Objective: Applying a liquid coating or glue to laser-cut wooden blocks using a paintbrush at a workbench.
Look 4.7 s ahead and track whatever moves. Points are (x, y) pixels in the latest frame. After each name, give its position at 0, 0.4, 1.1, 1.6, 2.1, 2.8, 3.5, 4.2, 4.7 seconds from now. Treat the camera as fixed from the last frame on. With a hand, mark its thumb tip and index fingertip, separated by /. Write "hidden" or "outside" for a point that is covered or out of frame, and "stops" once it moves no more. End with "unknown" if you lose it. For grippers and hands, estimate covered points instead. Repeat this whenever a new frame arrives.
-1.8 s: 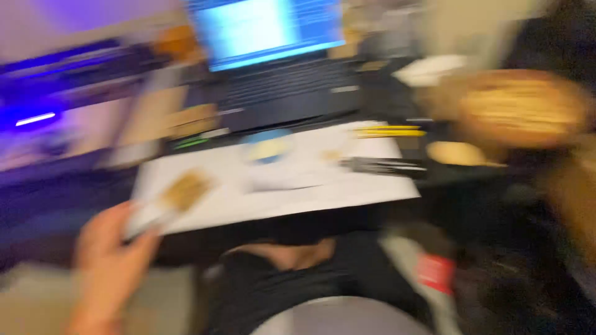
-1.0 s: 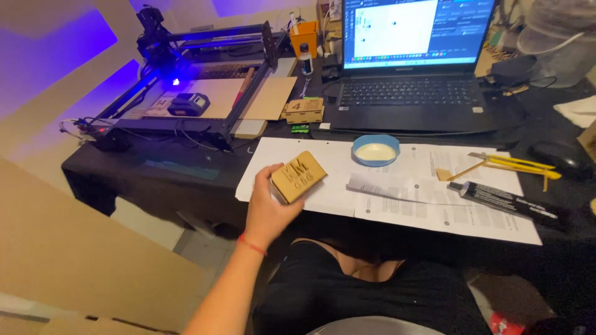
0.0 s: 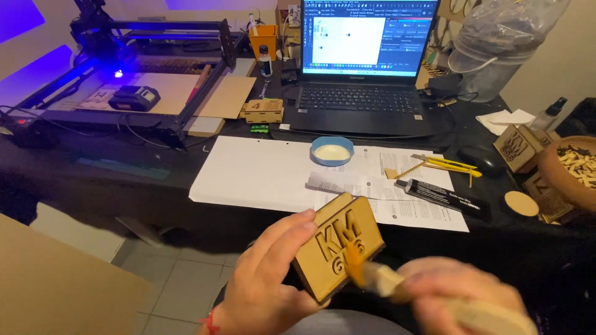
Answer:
wooden holder with KM 656 lettering: (337, 248) (344, 249) (359, 250) (330, 223) (269, 183) (268, 184) (288, 164) (290, 166) (291, 169)
flat paintbrush with wooden handle and orange bristles: (426, 298) (432, 302) (444, 294) (426, 235) (398, 108) (372, 120) (357, 169) (344, 163) (352, 153)
left hand: (332, 273)/(308, 225) (341, 277)/(317, 231) (351, 277)/(332, 233) (332, 252)/(306, 204) (268, 213)/(249, 164) (270, 208)/(248, 169) (297, 191)/(265, 147) (297, 190)/(267, 151) (297, 195)/(268, 152)
right hand: (415, 294)/(403, 290) (409, 298)/(400, 292) (419, 279)/(416, 274) (418, 234)/(409, 226) (391, 103)/(377, 124) (372, 114)/(370, 120) (346, 165)/(331, 181) (330, 162)/(328, 164) (337, 152)/(337, 160)

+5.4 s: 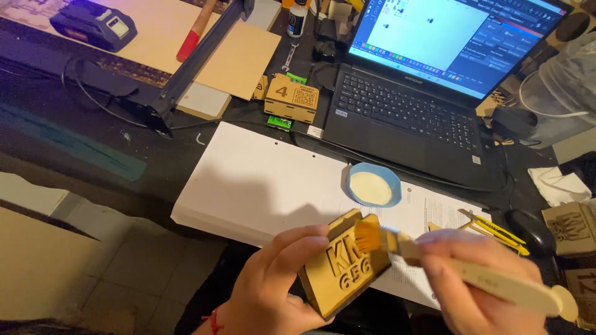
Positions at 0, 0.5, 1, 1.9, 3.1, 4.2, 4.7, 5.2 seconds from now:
wooden holder with KM 656 lettering: (345, 263) (346, 268) (342, 264) (349, 275) (344, 278) (355, 276) (354, 271) (357, 283)
flat paintbrush with wooden handle and orange bristles: (458, 266) (475, 263) (447, 281) (479, 282) (490, 282) (425, 319) outside (459, 321)
left hand: (344, 290)/(322, 240) (344, 293)/(327, 250) (341, 290)/(326, 250) (345, 306)/(326, 254) (336, 309)/(321, 252) (350, 299)/(330, 257) (351, 299)/(334, 263) (356, 302)/(335, 268)
right hand: (429, 257)/(420, 245) (455, 250)/(448, 248) (413, 272)/(404, 277) (454, 266)/(448, 261) (485, 270)/(471, 259) (420, 320)/(404, 332) outside (454, 331)/(449, 311)

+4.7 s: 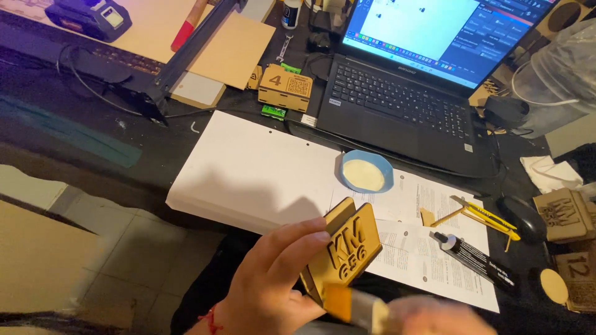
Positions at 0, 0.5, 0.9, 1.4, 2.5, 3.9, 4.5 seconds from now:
wooden holder with KM 656 lettering: (344, 250) (345, 260) (344, 264) (340, 265) (359, 285) outside outside
flat paintbrush with wooden handle and orange bristles: (391, 318) (446, 298) (427, 312) (403, 305) (489, 301) outside outside
left hand: (341, 279)/(323, 241) (346, 281)/(323, 244) (344, 287)/(320, 243) (346, 294)/(313, 241) outside/(332, 258) outside outside
right hand: (411, 322)/(403, 323) (441, 308)/(436, 289) (396, 307)/(399, 307) (389, 317)/(395, 305) (492, 307)/(469, 293) outside outside

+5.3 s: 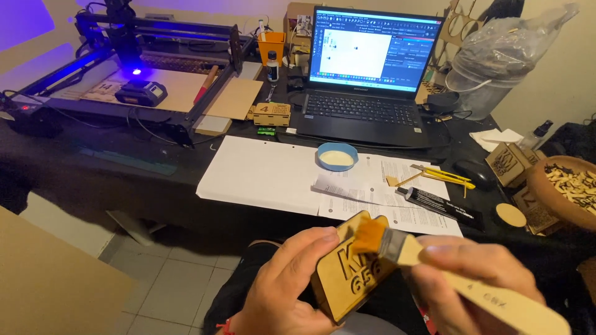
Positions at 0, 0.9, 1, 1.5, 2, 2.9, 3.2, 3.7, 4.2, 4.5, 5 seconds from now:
wooden holder with KM 656 lettering: (354, 268) (352, 271) (353, 270) (350, 262) (352, 272) (348, 276) (345, 271) (338, 278) (335, 281) (334, 281) (340, 283)
flat paintbrush with wooden handle and orange bristles: (452, 274) (492, 242) (478, 263) (387, 303) (467, 265) (465, 264) (494, 277) (486, 300) (411, 324) outside (433, 323)
left hand: (353, 295)/(331, 237) (344, 295)/(323, 238) (351, 297)/(310, 228) (352, 298)/(289, 217) (354, 301)/(296, 228) (355, 305)/(289, 227) (341, 314)/(275, 216) (332, 313)/(311, 239) (326, 315)/(309, 252) (326, 313)/(309, 253) (330, 307)/(318, 265)
right hand: (424, 270)/(430, 253) (456, 230)/(455, 232) (445, 248)/(442, 238) (370, 309)/(381, 309) (431, 254)/(428, 263) (427, 261)/(419, 271) (484, 274)/(472, 266) (505, 324)/(497, 297) outside/(407, 303) outside outside/(405, 319)

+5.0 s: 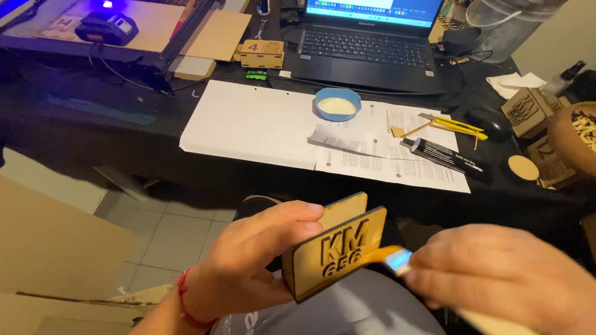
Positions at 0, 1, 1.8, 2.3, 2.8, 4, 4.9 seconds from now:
wooden holder with KM 656 lettering: (337, 248) (344, 236) (335, 229) (335, 232) (338, 235) (330, 237) (340, 250)
flat paintbrush with wooden handle and orange bristles: (442, 290) (465, 286) (403, 285) (461, 275) (431, 282) (497, 250) (487, 233)
left hand: (326, 272)/(312, 228) (333, 268)/(327, 218) (338, 260)/(314, 219) (333, 257)/(309, 215) (337, 264)/(312, 214) (327, 273)/(304, 198) (336, 296)/(322, 212)
right hand: (444, 318)/(409, 285) (445, 283)/(434, 262) (413, 325)/(400, 278) (468, 308)/(453, 277) (429, 307)/(423, 281) (512, 269)/(495, 245) (482, 227)/(474, 212)

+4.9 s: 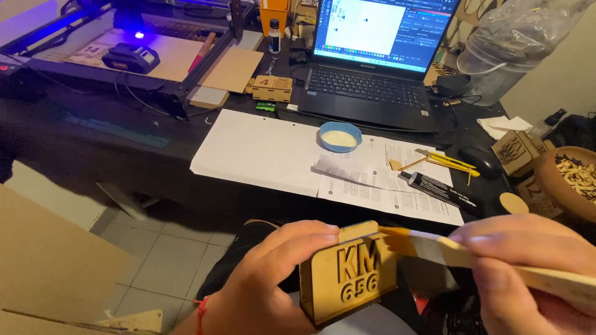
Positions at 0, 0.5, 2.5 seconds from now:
wooden holder with KM 656 lettering: (349, 274) (342, 263) (379, 262)
flat paintbrush with wooden handle and orange bristles: (484, 262) (434, 311) (540, 286)
left hand: (344, 319)/(334, 237) (340, 298)/(323, 231) (364, 293)/(366, 300)
right hand: (480, 256)/(472, 242) (405, 293)/(406, 300) (555, 282)/(570, 291)

